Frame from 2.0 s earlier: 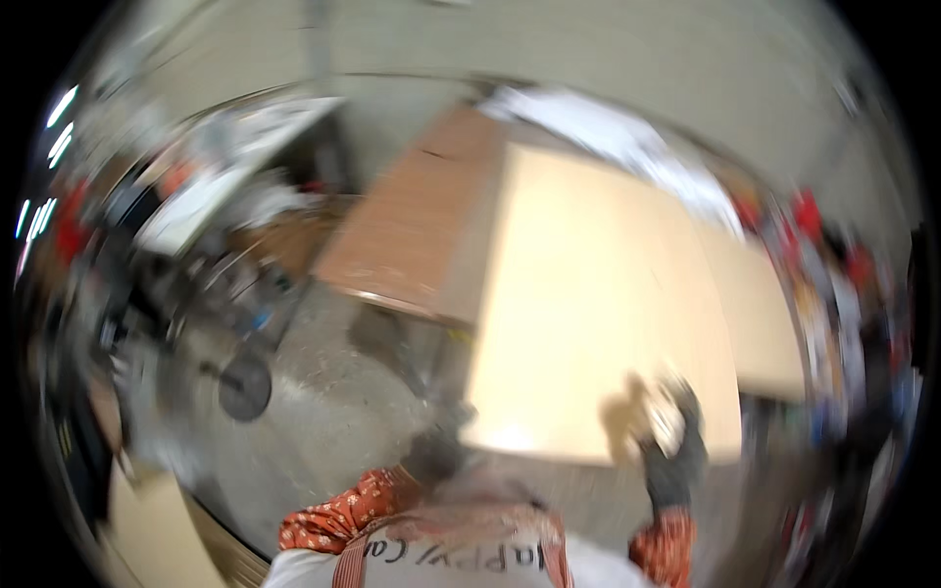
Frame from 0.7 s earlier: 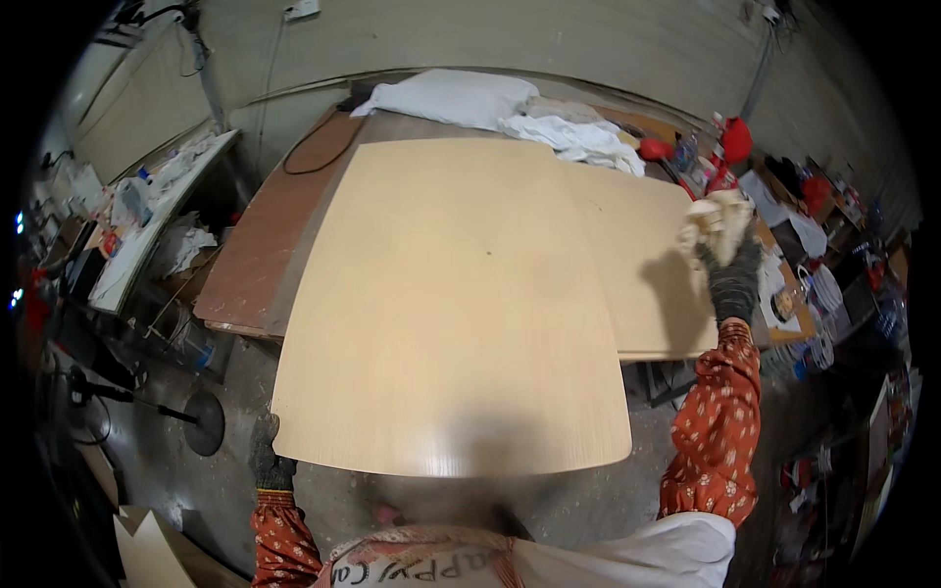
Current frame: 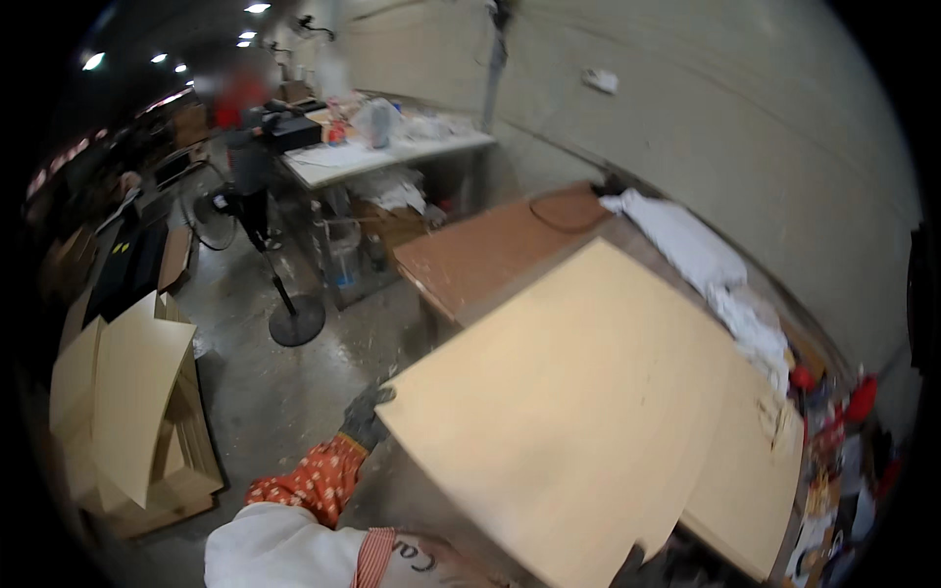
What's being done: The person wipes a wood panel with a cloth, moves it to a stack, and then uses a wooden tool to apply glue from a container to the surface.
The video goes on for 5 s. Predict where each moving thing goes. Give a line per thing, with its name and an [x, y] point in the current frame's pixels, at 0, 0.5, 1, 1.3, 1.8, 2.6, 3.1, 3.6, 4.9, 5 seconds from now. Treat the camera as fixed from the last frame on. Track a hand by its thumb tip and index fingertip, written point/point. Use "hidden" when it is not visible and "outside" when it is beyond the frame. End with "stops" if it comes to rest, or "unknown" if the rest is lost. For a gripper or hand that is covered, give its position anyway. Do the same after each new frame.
light wood panel: [566, 412] [601, 368] [688, 293] [713, 303] [570, 276] [430, 309] [410, 331] [434, 331] [354, 439] [354, 439]
cream wiping cloth: [775, 422] [775, 422] [775, 422] [775, 422] [775, 422] [775, 422] [775, 422] [733, 308] [411, 333] [393, 343]
left hand: [396, 389]/[408, 368] [467, 243]/[479, 226] [602, 122]/[604, 102] [586, 124]/[580, 103] [296, 190]/[286, 173] [249, 448]/[247, 438] [195, 419]/[194, 410] [224, 336]/[209, 321] [192, 517]/[180, 527] [192, 524]/[181, 533]
right hand: [647, 554]/[679, 542] [581, 544]/[604, 552] [641, 470]/[679, 444] [821, 436]/[861, 408] [765, 356]/[774, 305] [418, 450]/[397, 421] [565, 278]/[591, 239] [740, 305]/[753, 302] [387, 360]/[381, 327] [375, 377]/[366, 344]

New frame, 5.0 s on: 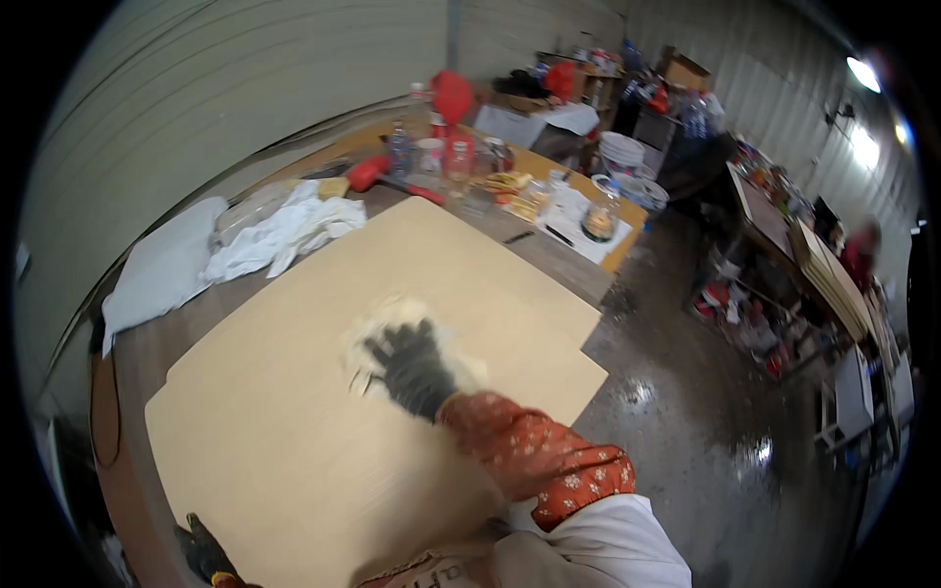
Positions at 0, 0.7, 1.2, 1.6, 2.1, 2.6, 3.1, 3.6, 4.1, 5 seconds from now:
cream wiping cloth: [397, 343] [370, 378] [643, 558] [685, 582] [689, 535] [639, 388] [525, 245] [585, 222] [539, 236] [487, 291]
left hand: [190, 520]/[179, 529] [180, 508]/[172, 512] [497, 367]/[478, 343] [530, 433]/[520, 400] [540, 402]/[532, 362] [562, 414]/[551, 371] [385, 297]/[371, 282] [217, 359]/[206, 335] [252, 309]/[248, 285] [312, 222]/[306, 199]
right hand: [378, 376]/[369, 342] [367, 411]/[350, 375] [640, 553]/[664, 536] outside [690, 508]/[700, 497] [610, 409]/[634, 389] [495, 271]/[515, 238] [560, 243]/[582, 217] [515, 270]/[531, 223] [486, 326]/[484, 285]

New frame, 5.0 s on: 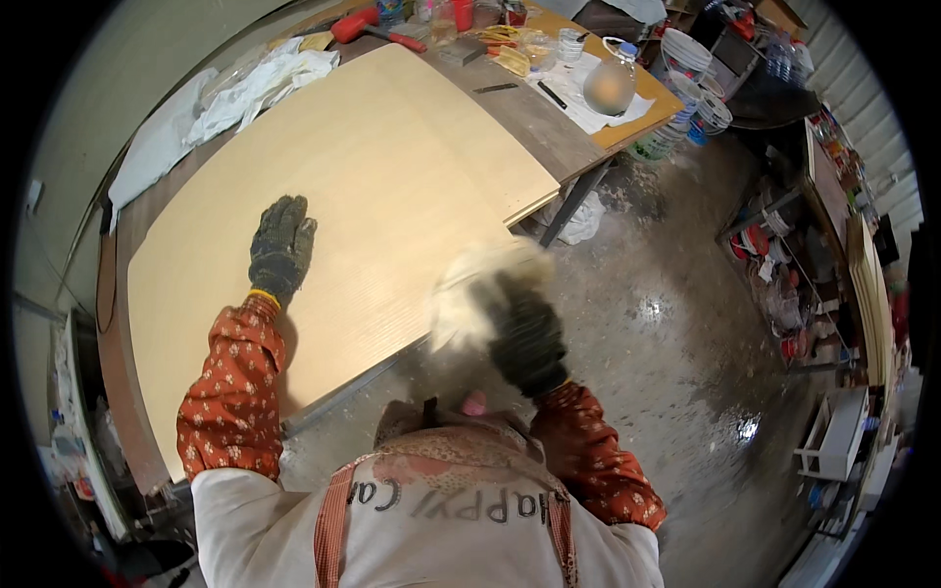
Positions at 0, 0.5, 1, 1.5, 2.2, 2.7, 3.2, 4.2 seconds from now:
light wood panel: [316, 257] [316, 257] [316, 257] [316, 257] [316, 257] [403, 111] [503, 96] [567, 110]
cream wiping cloth: [482, 291] [550, 371] [562, 338] [532, 265] [738, 248] stops
thin metal scraper blade: [496, 88] [496, 88] [496, 88] [496, 88] [579, 266] [506, 359] [568, 384] [487, 261]
left hand: [309, 224]/[303, 201] [289, 220]/[286, 193] [286, 212]/[284, 173] [352, 341]/[361, 293] [321, 353]/[315, 319] [353, 287]/[343, 268] [424, 238]/[436, 235] [380, 244]/[391, 230]
right hand: [483, 326]/[480, 285] [549, 374]/[569, 353] [561, 350]/[584, 328] [547, 280]/[565, 235] [580, 279]/[585, 270] [514, 394]/[519, 376] [576, 395]/[583, 383] [502, 287]/[507, 264]

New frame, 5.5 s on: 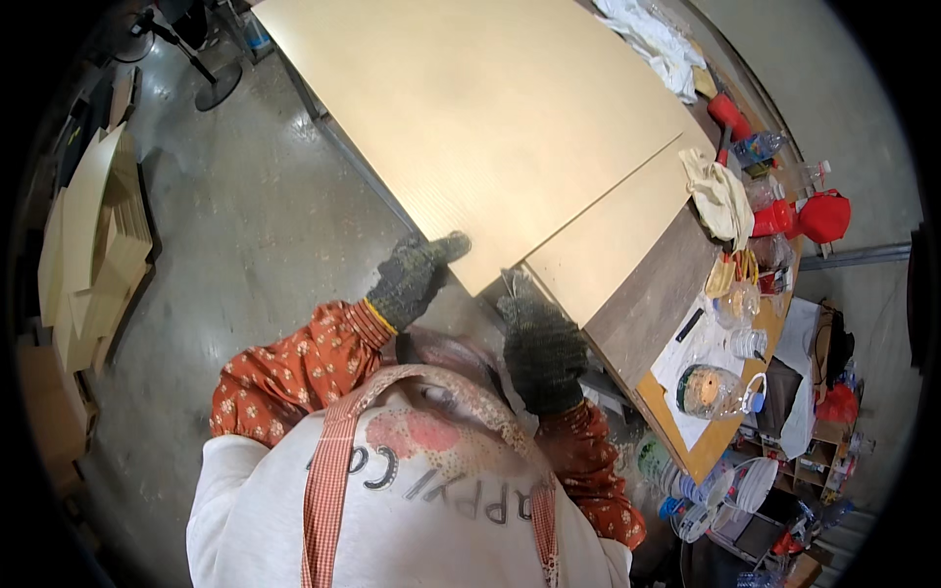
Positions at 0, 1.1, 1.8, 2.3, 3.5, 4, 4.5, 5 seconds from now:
light wood panel: [485, 118] [392, 79] [391, 70] [402, 29] [422, 34] [402, 29] [391, 34] [365, 63]
thin metal scraper blade: [510, 279] [598, 194] [625, 223] [566, 224] hidden hidden [481, 210] [383, 224]
left hand: [459, 245]/[463, 240] [236, 189]/[239, 184] [232, 176]/[225, 163] [220, 117]/[223, 105] [266, 79]/[274, 69] [268, 82]/[276, 72] [258, 51]/[269, 30] [271, 42]/[287, 17]
right hand: [531, 323]/[542, 318] [602, 204]/[607, 192] [628, 228]/[629, 222] [564, 232]/[578, 227] [511, 290]/[529, 284] [541, 238]/[570, 253] [493, 219]/[523, 207] [354, 245]/[388, 224]

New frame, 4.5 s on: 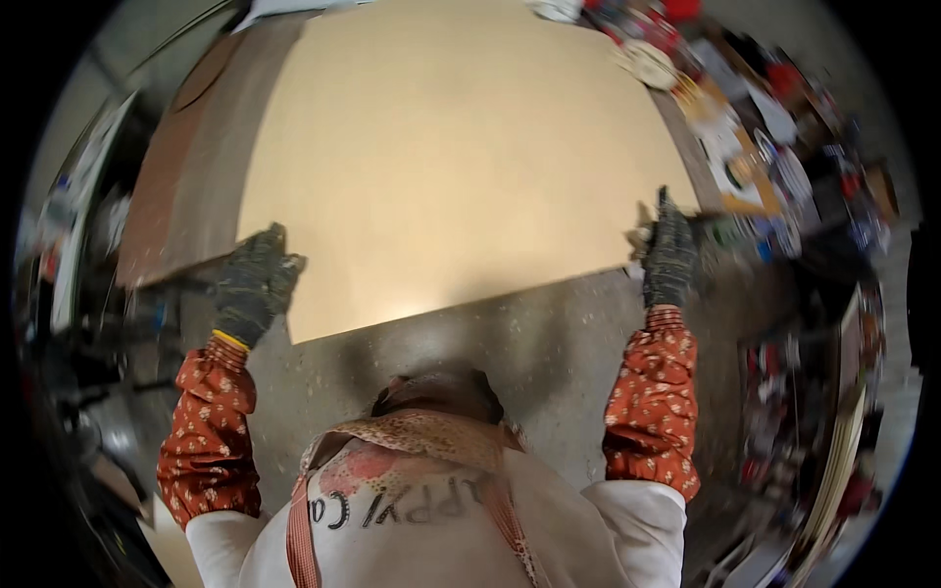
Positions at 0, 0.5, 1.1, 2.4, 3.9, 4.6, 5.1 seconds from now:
light wood panel: [456, 147] [449, 194] stops
thin metal scraper blade: [647, 216] [616, 274] [408, 348] [436, 355] [434, 366] hidden hidden
left hand: [296, 264]/[281, 235] [298, 245]/[288, 209] unknown
right hand: [669, 213]/[663, 195] [611, 304]/[617, 272] [461, 371]/[454, 325] [446, 390]/[440, 343] [432, 392]/[439, 357] [507, 413]/[521, 384] [545, 379]/[559, 347]

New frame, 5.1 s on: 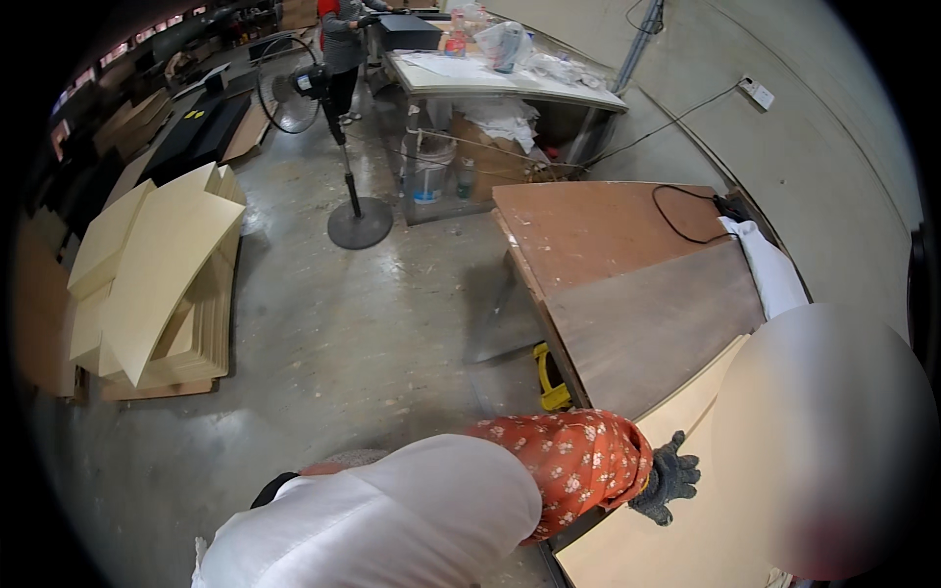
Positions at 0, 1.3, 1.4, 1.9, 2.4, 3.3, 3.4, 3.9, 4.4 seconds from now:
thin metal scraper blade: hidden outside outside [581, 584] outside [556, 516] [596, 568] outside outside
left hand: [658, 522]/[688, 494] [655, 504]/[682, 477] [657, 498]/[681, 468] [662, 498]/[684, 471] [659, 476]/[684, 454] [661, 464]/[682, 447] stops
right hand: outside outside outside outside outside [548, 555]/[578, 551] [555, 574]/[586, 570] outside outside

